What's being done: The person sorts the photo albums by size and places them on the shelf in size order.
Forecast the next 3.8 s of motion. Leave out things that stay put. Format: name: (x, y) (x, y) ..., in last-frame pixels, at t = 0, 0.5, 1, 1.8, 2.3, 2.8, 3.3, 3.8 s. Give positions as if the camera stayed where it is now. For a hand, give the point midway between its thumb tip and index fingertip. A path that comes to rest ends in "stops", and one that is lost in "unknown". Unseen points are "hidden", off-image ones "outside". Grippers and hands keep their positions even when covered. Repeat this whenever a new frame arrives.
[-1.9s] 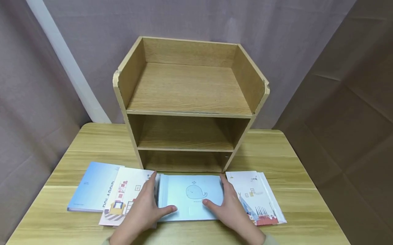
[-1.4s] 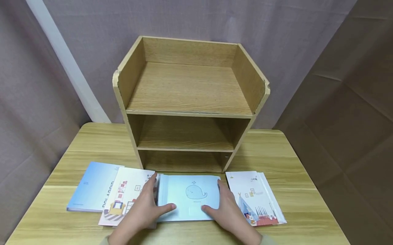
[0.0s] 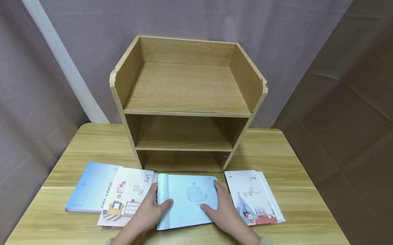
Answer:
light blue whale album: (187, 200) (185, 196) (181, 190) (178, 186) (181, 183) (185, 181) (183, 174) (182, 164)
left hand: (176, 190) (171, 184) (164, 180) (156, 176) (159, 175) (160, 182) (153, 173) (147, 166)
right hand: (215, 190) (221, 184) (217, 187) (213, 192) (217, 188) (221, 186) (220, 185) (221, 179)

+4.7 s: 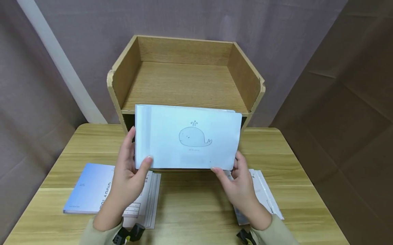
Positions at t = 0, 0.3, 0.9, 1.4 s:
light blue whale album: (187, 137) (187, 133) (186, 121) (188, 114)
left hand: (149, 144) (147, 141) (149, 136) (152, 125)
right hand: (227, 159) (228, 155) (238, 138) (241, 126)

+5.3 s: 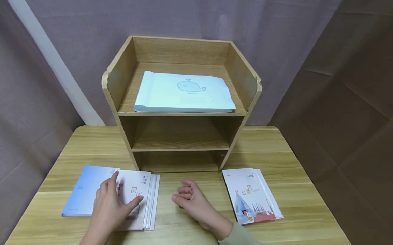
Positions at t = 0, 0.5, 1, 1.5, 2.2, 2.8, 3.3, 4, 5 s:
white album with yellow armchair picture: (131, 197) (131, 197) (131, 197) (129, 197) (137, 199) (147, 201) (162, 201) (164, 200) (174, 176)
left hand: (137, 183) (139, 185) (132, 185) (131, 188) (141, 189) (146, 190) (155, 189) (156, 187) (168, 187)
right hand: (184, 187) (178, 191) (176, 192) (173, 193) (172, 195) (177, 195) (184, 189) (187, 189) (199, 170)

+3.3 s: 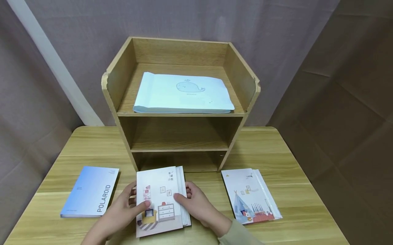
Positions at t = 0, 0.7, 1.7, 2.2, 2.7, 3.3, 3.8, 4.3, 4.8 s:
white album with yellow armchair picture: (161, 201) (164, 201) (174, 177) (173, 176) (171, 173) (165, 157) (162, 151) (162, 152) (157, 150)
left hand: (154, 190) (155, 187) (167, 187) (165, 186) (161, 181) (154, 167) (152, 161) (152, 164) (148, 164)
right hand: (183, 189) (187, 189) (198, 171) (198, 169) (197, 169) (189, 177) (188, 176) (188, 175) (185, 172)

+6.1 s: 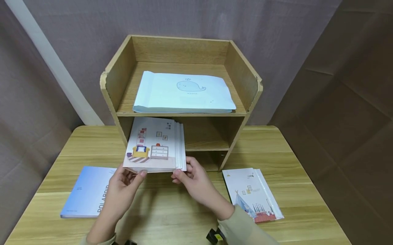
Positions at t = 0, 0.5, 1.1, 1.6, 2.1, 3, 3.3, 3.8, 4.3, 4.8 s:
white album with yellow armchair picture: (157, 144) (156, 140) (157, 136) (157, 132) stops
left hand: (149, 164) (149, 161) (149, 158) (150, 154) (152, 155) (180, 172) (186, 175) (198, 182) (222, 194) (236, 200)
right hand: (183, 165) (183, 161) (182, 157) (183, 155) (186, 158) (222, 180) (233, 183) (244, 186) (255, 187) (261, 186)

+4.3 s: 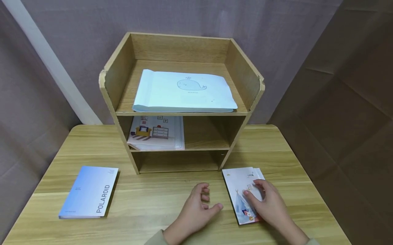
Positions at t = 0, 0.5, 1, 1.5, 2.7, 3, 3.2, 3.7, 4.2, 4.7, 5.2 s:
white album with teepee picture: (249, 193) (251, 193) (249, 194) (243, 199) (230, 197) (226, 192) (222, 187) (215, 182) (210, 179) (203, 170) (199, 164)
left hand: (222, 193) (236, 199) (239, 201) (235, 203) (214, 198) (209, 189) (208, 186) (205, 186) (199, 183) (192, 175) (189, 168)
right hand: (255, 186) (261, 185) (264, 184) (262, 187) (247, 182) (244, 179) (242, 176) (235, 170) (230, 169) (223, 181) (221, 184)

